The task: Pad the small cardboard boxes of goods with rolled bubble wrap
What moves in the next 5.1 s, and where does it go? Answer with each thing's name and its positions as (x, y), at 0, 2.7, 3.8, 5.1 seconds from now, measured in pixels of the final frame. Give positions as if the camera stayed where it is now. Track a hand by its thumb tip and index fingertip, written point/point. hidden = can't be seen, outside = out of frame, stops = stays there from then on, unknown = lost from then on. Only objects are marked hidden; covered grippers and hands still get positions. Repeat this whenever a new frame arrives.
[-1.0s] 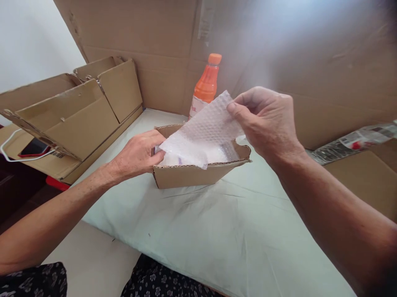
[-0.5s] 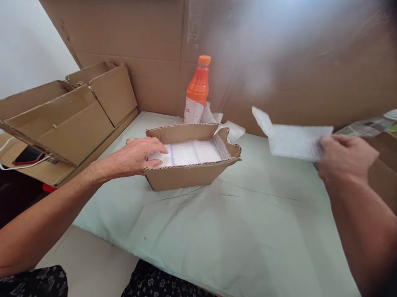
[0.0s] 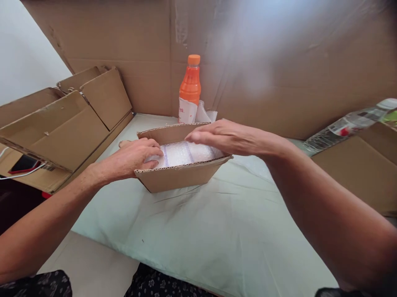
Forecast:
small cardboard box with white padded goods: (183, 161) hidden (393, 239) (393, 239)
bubble wrap sheet: hidden (273, 173) (253, 162) (189, 148)
small cardboard box with red snack packets: (53, 134) (53, 134) (53, 134) (35, 129)
left hand: (156, 159)/(160, 160) (222, 220)/(216, 212) (223, 219)/(226, 215) (37, 149)/outside

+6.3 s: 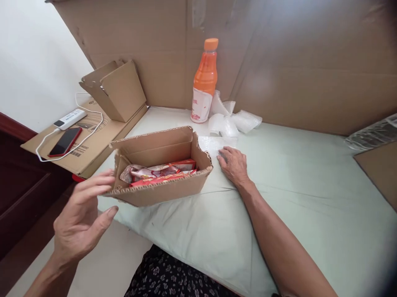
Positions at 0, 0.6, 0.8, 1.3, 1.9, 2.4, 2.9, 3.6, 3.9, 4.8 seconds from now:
bubble wrap sheet: (214, 147) (216, 149) (223, 155) (245, 174) (282, 206) (263, 239) (231, 244) (223, 212) (215, 213) (215, 216)
small cardboard box with red snack packets: (160, 169) (159, 166) (179, 167) (228, 168) (238, 161) stops
left hand: (119, 205)/(113, 190) (143, 192)/(134, 176) (156, 192)/(147, 173) (186, 188)/(179, 172) (185, 182)/(185, 171) (201, 218)/(210, 199) (210, 250)/(218, 220) (194, 213)/(207, 214) (192, 225)/(198, 218) (194, 180)/(192, 170)
right hand: (219, 156)/(217, 152) (224, 155)/(221, 155) (227, 155)/(223, 156) (251, 164)/(254, 167) (280, 196)/(284, 205) (255, 238)/(266, 254) unknown

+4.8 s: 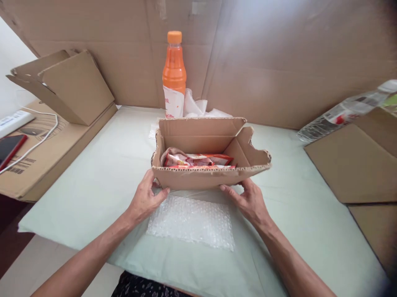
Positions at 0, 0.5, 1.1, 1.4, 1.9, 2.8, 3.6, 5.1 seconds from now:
bubble wrap sheet: (191, 221) (191, 221) (191, 221) (191, 221) (191, 221) (184, 220) (179, 201) (172, 215)
small cardboard box with red snack packets: (205, 160) (195, 145) (194, 142) (197, 134) stops
left hand: (166, 186)/(165, 175) (162, 168)/(160, 164) (160, 171)/(157, 174) (162, 171)/(159, 163) (154, 186)/(151, 180) (158, 239)/(183, 226) (168, 223)/(174, 206) (153, 231)/(144, 202)
right hand: (222, 184)/(227, 181) (216, 172)/(219, 169) (220, 173)/(222, 173) (222, 171)/(222, 162) (223, 181)/(218, 175) (209, 254)/(198, 253) (196, 231)/(186, 225) (184, 225)/(179, 220)

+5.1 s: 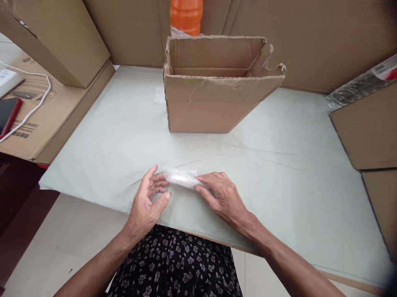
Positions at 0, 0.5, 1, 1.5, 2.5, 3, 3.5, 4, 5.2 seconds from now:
bubble wrap sheet: (183, 178) (189, 190) (259, 125) (212, 84) (296, 160) (296, 160) (296, 160) hidden hidden
small cardboard box with red snack packets: (214, 85) (214, 85) (214, 85) (214, 85) (202, 97) (303, 169) (325, 158) outside outside
left hand: (167, 189)/(156, 166) (185, 191)/(181, 163) (185, 158)/(189, 140) (193, 172)/(202, 162) unknown
right hand: (196, 185)/(191, 181) (197, 197)/(190, 190) (261, 132)/(253, 137) (221, 82)/(232, 80) (238, 120)/(240, 105) (306, 238)/(383, 203) (302, 209)/outside (360, 159)/outside (334, 172)/(327, 167)

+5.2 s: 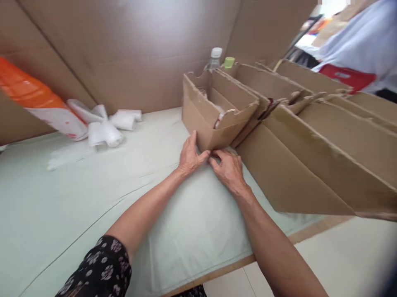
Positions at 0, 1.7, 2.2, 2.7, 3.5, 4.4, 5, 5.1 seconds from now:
small cardboard box with red snack packets: (216, 111) hidden hidden (203, 114) stops
small cardboard box with white carton: hidden outside outside outside (31, 186) (40, 185) stops
bubble wrap sheet: (70, 154) (70, 154) (70, 154) (70, 154) hidden (120, 141) (110, 146) (110, 146)
left hand: (209, 152)/(196, 131) outside outside outside (28, 222)/(25, 215) (33, 222)/(23, 220) stops
right hand: (212, 158)/(211, 155) (43, 261)/(36, 250) (50, 200)/(50, 190) (52, 186)/(57, 176) (86, 166)/(88, 159) (156, 150)/(151, 144) (117, 171)/(110, 163) (113, 166)/(109, 160)

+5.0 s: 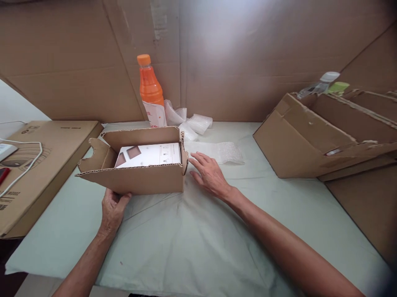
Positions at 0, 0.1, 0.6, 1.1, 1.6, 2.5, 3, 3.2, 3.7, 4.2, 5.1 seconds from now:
small cardboard box with white carton: (140, 163) (139, 163) (141, 163) (156, 147) (155, 141) stops
bubble wrap sheet: (217, 152) (217, 152) (217, 152) (217, 152) (217, 152) (220, 151) (199, 203) (197, 221) (199, 243) (199, 280) outside
left hand: (130, 191)/(121, 187) (130, 191)/(121, 187) (130, 191)/(122, 187) (137, 172)/(131, 164) (141, 165)/(135, 162) (138, 167)/(135, 160) (122, 168)/(117, 156) (145, 213)/(156, 192) (179, 232)/(184, 217) (180, 273)/(186, 252) (179, 275)/(185, 255)
right hand: (193, 170)/(186, 161) (187, 164)/(182, 158) (189, 173)/(183, 169) (184, 181)/(184, 156) (190, 178)/(187, 160) (201, 160)/(198, 157) (220, 223)/(211, 225) (218, 247)/(210, 248) (236, 259)/(229, 245) (209, 273)/(200, 265) (213, 293)/(205, 275)

